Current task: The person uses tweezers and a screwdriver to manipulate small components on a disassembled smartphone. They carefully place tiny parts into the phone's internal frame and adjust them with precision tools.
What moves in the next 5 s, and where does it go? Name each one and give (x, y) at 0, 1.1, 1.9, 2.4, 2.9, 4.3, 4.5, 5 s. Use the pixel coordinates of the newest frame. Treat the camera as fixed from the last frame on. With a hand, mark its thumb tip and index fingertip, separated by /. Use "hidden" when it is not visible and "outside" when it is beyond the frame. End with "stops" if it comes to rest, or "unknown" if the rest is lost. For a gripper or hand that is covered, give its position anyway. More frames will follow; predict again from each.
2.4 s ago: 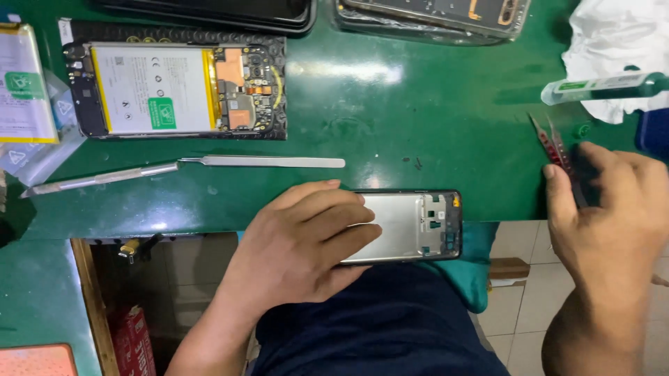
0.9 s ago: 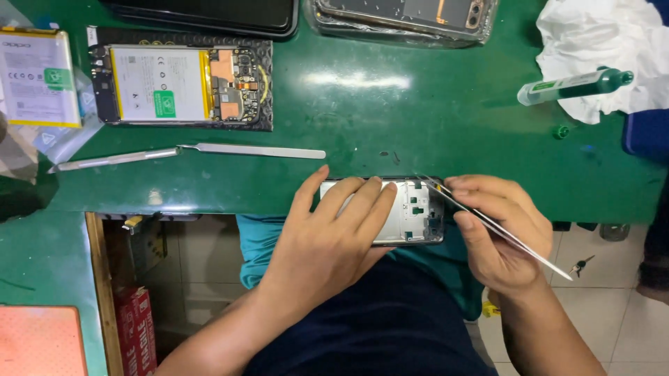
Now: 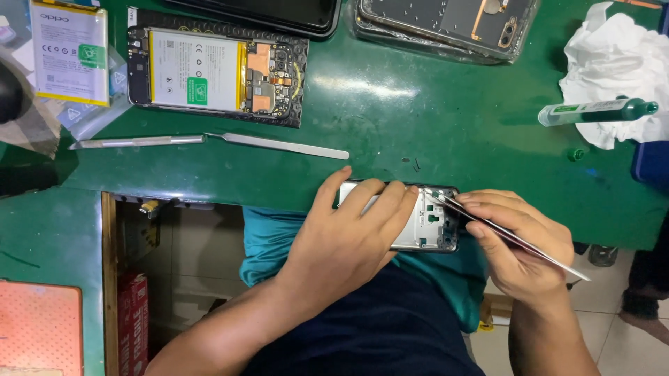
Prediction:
straight tweezers with red grip: (507, 235) (498, 242) (503, 242) (502, 242) (500, 242) (497, 226) (497, 225) (505, 215)
left hand: (387, 236)/(412, 190) (394, 229)/(412, 189) (400, 209)/(420, 188) (402, 205)/(420, 187) (403, 203)/(420, 187) (388, 213)/(406, 193) stops
right hand: (470, 225)/(469, 209) (464, 229)/(464, 219) (466, 230)/(468, 221) (465, 230)/(466, 220) (463, 229)/(463, 219) (459, 210)/(460, 200) (458, 208)/(459, 198) (470, 204)/(471, 196)

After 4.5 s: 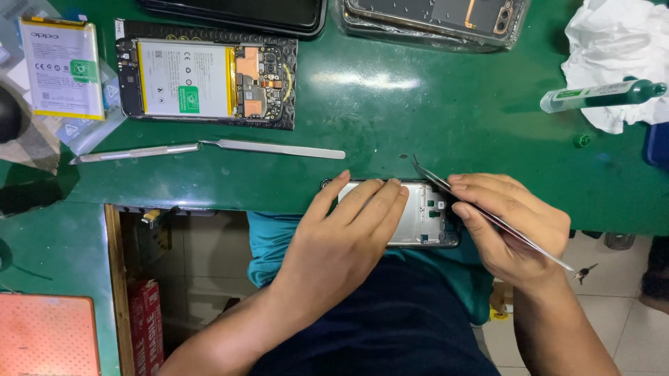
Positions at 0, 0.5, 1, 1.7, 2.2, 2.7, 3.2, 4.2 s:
black phone frame with silver inner plate: (391, 213) (391, 213) (389, 212) (392, 213) (393, 212) (400, 212) (414, 205) (416, 203)
straight tweezers with red grip: (498, 220) (507, 209) (505, 219) (503, 216) (506, 221) (526, 208) (540, 204) (522, 198)
left hand: (384, 213)/(403, 191) (383, 215)/(400, 193) (384, 213)/(399, 190) (388, 213)/(402, 186) (388, 209)/(402, 184) (385, 195)/(396, 196) (384, 220)/(392, 197) (381, 203)/(393, 191)
right hand: (457, 204)/(458, 194) (471, 199)/(471, 191) (461, 212)/(460, 201) (456, 207)/(455, 199) (460, 212)/(460, 201) (490, 203)/(488, 194) (495, 198)/(496, 185) (482, 191)/(476, 187)

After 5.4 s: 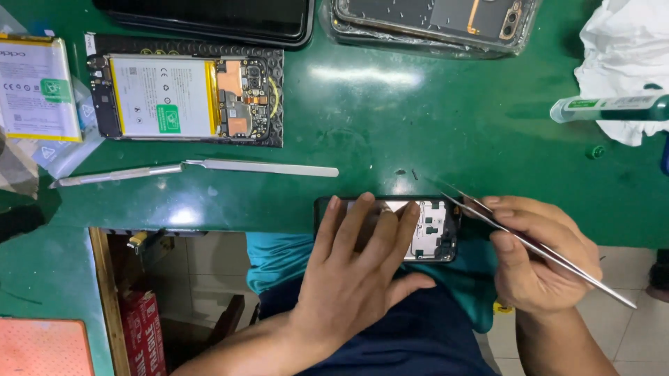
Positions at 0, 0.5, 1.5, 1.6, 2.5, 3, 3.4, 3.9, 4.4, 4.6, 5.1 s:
black phone frame with silver inner plate: (387, 229) (387, 226) (389, 224) (389, 223) (391, 225) (397, 229) (400, 230) (397, 222) (397, 226) (384, 214) (392, 233)
straight tweezers with red grip: (537, 248) (512, 220) (511, 224) (508, 221) (560, 248) (543, 194) (544, 191) (545, 234) (537, 264) (501, 294) (465, 317)
silver curved-tip tweezers: (262, 167) (262, 167) (262, 167) (262, 167) (262, 167) (262, 167) (262, 167) (262, 167) (268, 173) (263, 178) (259, 198)
left hand: (441, 282)/(415, 208) (434, 265)/(415, 208) (432, 257)/(422, 213) (433, 255)/(420, 210) (439, 267)/(409, 211) (441, 271)/(415, 216) (444, 271)/(416, 214) (441, 263)/(412, 208) (443, 280)/(411, 212) (435, 271)/(405, 208) (407, 278)/(374, 245)
right hand: (499, 230)/(502, 222) (515, 271)/(516, 221) (467, 232)/(478, 229) (465, 229)/(475, 227) (531, 244)/(519, 217) (513, 197)/(516, 189) (513, 197)/(517, 187) (507, 233)/(513, 222) (513, 256)/(508, 253) (515, 354)/(510, 329) (464, 352)/(475, 344)

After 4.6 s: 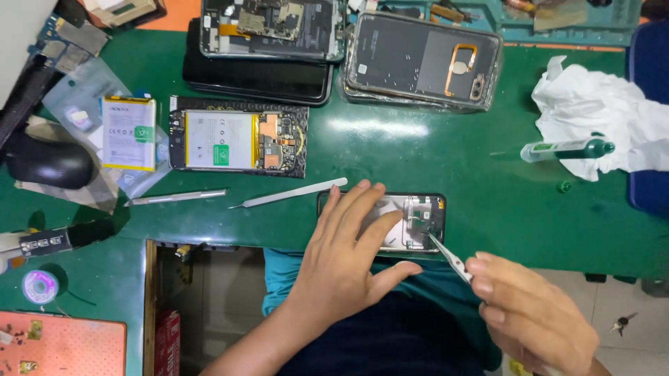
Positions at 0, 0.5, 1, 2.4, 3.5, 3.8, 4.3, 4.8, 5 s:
straight tweezers with red grip: (476, 286) (451, 312) (568, 341) (478, 277) (481, 297) (482, 297) (486, 300) (484, 301) (503, 301)
tiny thin phone component strip: hidden (407, 258) (406, 255) (414, 267) (417, 272) stops
left hand: (423, 268)/(398, 216) (397, 265)/(371, 237) (389, 266)/(351, 242) (401, 275)/(357, 273) (404, 283)/(366, 267) (407, 282)/(363, 265) (407, 281)/(362, 271) (395, 283)/(365, 269) (406, 279)/(363, 266)
right hand: (490, 337)/(483, 312) (453, 347)/(458, 330) (534, 325)/(508, 314) (419, 278)/(422, 270) (425, 275)/(424, 271) (423, 276)/(423, 272) (425, 278)/(427, 271) (421, 277)/(424, 275) (419, 278)/(422, 276)

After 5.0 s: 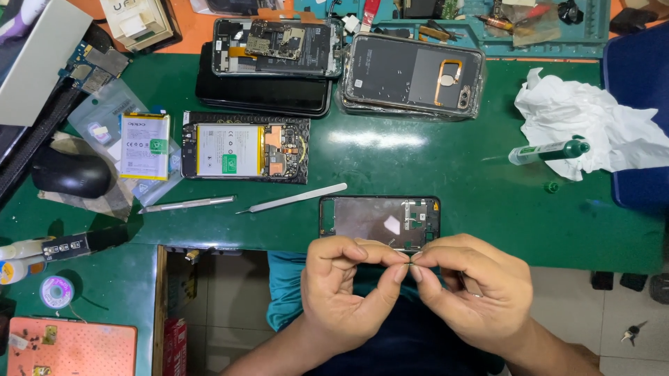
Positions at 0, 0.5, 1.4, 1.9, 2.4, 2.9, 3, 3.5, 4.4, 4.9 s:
straight tweezers with red grip: (490, 285) (538, 281) (529, 291) (458, 238) (454, 189) (452, 187) (453, 189) (459, 207) (477, 203) (476, 203)
tiny thin phone component strip: (409, 262) (406, 253) (407, 256) (389, 204) (385, 196) (385, 196) (385, 196) hidden hidden hidden
left hand: (401, 268)/(361, 255) (397, 262)/(363, 260) (399, 262)/(372, 265) (405, 264)/(377, 211) (405, 259)/(373, 201) (400, 261)/(378, 203) (395, 263)/(382, 202) (396, 259)/(383, 198) stops
right hand: (414, 269)/(417, 266) (536, 301)/(502, 265) (471, 288)/(481, 278) (423, 229)/(430, 226) (420, 189)/(434, 182) (412, 188)/(428, 185) (412, 188)/(427, 189) (423, 204)/(437, 199) (434, 199)/(446, 194) (427, 203)/(439, 196)

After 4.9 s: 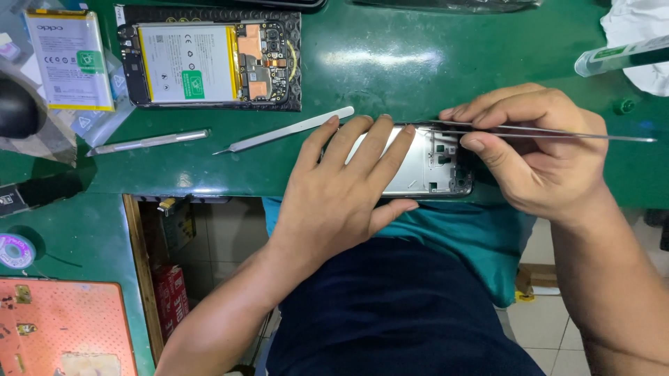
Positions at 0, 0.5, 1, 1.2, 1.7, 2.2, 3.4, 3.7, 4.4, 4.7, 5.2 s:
straight tweezers with red grip: (541, 133) (529, 132) (528, 127) (552, 127) (551, 185) (528, 196) (506, 192) (507, 190) (513, 190) (518, 186) (579, 160)
left hand: (417, 207)/(409, 130) (418, 206)/(408, 132) (420, 210)/(407, 132) (432, 208)/(407, 130) (422, 210)/(410, 131) (419, 212)/(410, 128) (446, 209)/(408, 128) (449, 208)/(414, 130) (439, 209)/(423, 124) (437, 209)/(425, 124) (433, 209)/(425, 127)
right hand: (467, 134)/(485, 124) (464, 134)/(480, 126) (466, 127)/(483, 122) (491, 122)/(512, 114) (491, 189)/(497, 182) (462, 208)/(464, 194) (469, 181)/(460, 175) (471, 178)/(461, 172) (471, 180)/(467, 173) (473, 177)/(468, 172) (516, 151)/(515, 141)

